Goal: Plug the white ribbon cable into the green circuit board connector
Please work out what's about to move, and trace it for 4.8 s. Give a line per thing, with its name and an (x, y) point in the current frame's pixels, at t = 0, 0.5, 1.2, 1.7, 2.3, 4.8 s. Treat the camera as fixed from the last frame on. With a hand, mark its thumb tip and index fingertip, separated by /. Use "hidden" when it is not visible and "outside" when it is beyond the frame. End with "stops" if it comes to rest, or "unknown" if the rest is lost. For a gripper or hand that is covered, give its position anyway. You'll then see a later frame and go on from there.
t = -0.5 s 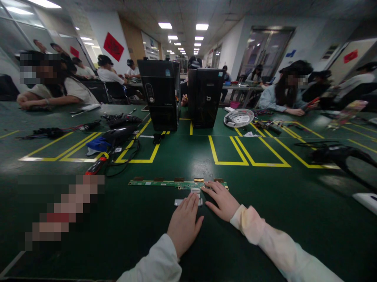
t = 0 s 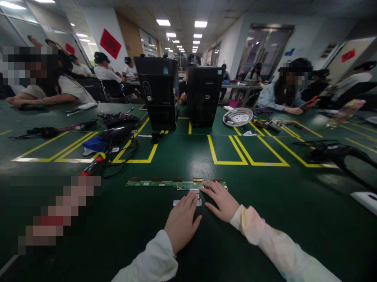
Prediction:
left hand: (200, 215)/(199, 197) (200, 219)/(203, 204) (201, 222)/(198, 199) (201, 222)/(199, 198) (173, 216)/(174, 197) (143, 223)/(142, 206)
right hand: (206, 203)/(200, 189) (206, 203)/(200, 189) (208, 203)/(200, 189) (208, 203)/(201, 189) (202, 214)/(193, 197) unknown

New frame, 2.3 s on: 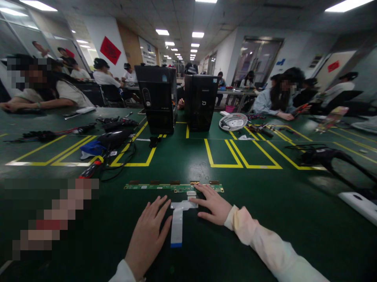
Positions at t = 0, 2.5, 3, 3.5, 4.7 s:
white ribbon cable: (179, 211) hidden (291, 188) (293, 191) (164, 229)
long green circuit board: (174, 187) hidden (309, 190) stops
left hand: (170, 218)/(171, 200) (140, 226)/(140, 209) stops

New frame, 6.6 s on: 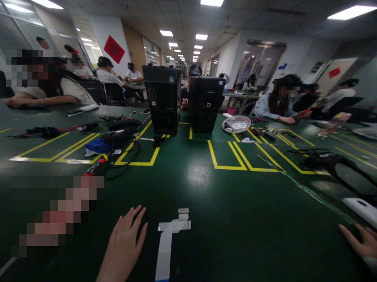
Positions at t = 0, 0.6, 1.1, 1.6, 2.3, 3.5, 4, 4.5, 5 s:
white ribbon cable: (168, 232) (168, 232) (168, 232) (168, 232) (168, 232) (183, 212) stops
long green circuit board: (262, 181) (242, 177) (187, 180) (174, 182) (176, 183) (176, 191) stops
left hand: (146, 226)/(145, 209) (146, 225)/(145, 209) (146, 225)/(145, 208) (146, 225)/(145, 208) (170, 230)/(173, 212) (203, 226)/(201, 206) (205, 227)/(201, 208) stops

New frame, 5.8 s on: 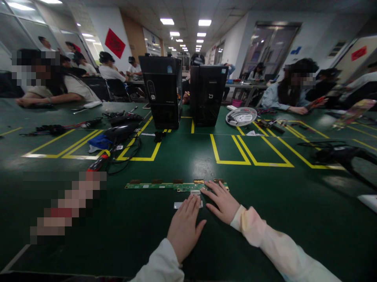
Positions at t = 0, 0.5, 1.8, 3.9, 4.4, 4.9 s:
white ribbon cable: (184, 207) (184, 206) (183, 211) hidden (307, 193) (293, 195)
long green circuit board: (177, 186) (177, 186) (176, 188) hidden (329, 191) (329, 191)
left hand: (204, 219)/(201, 200) (206, 220)/(201, 200) (142, 220)/(141, 204) (145, 216)/(143, 200) stops
right hand: (208, 204)/(201, 191) (208, 204)/(201, 191) (203, 213)/(195, 197) unknown

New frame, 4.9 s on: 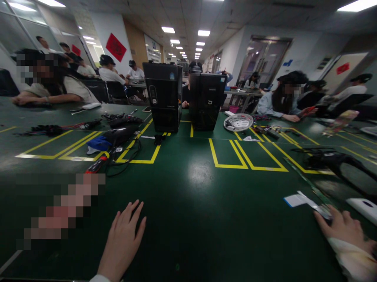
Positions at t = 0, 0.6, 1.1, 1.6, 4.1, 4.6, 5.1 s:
white ribbon cable: (288, 199) (270, 202) (178, 220) (170, 226) stops
long green circuit board: (319, 193) (319, 193) (319, 193) (319, 193) (279, 187) (223, 178) (192, 177)

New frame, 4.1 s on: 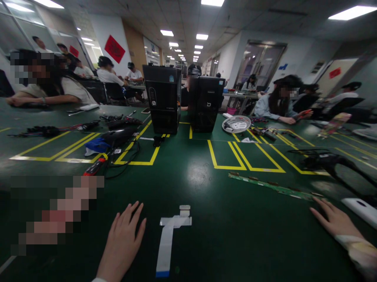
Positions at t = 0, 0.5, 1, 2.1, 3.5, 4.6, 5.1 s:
white ribbon cable: (169, 228) (169, 228) (169, 228) (169, 228) (178, 212) stops
long green circuit board: (277, 188) (222, 179) (191, 178) (175, 188) (175, 190) (175, 190) hidden
left hand: (144, 221)/(142, 205) (145, 220)/(142, 203) (145, 219)/(143, 203) (147, 219)/(145, 203) (193, 223)/(197, 208) (197, 222)/(196, 205) (197, 221)/(196, 204)
right hand: (310, 206)/(312, 196) (251, 196)/(251, 183) (217, 199)/(219, 183) (200, 214)/(197, 193) (202, 210)/(198, 194) (203, 210)/(197, 194) unknown

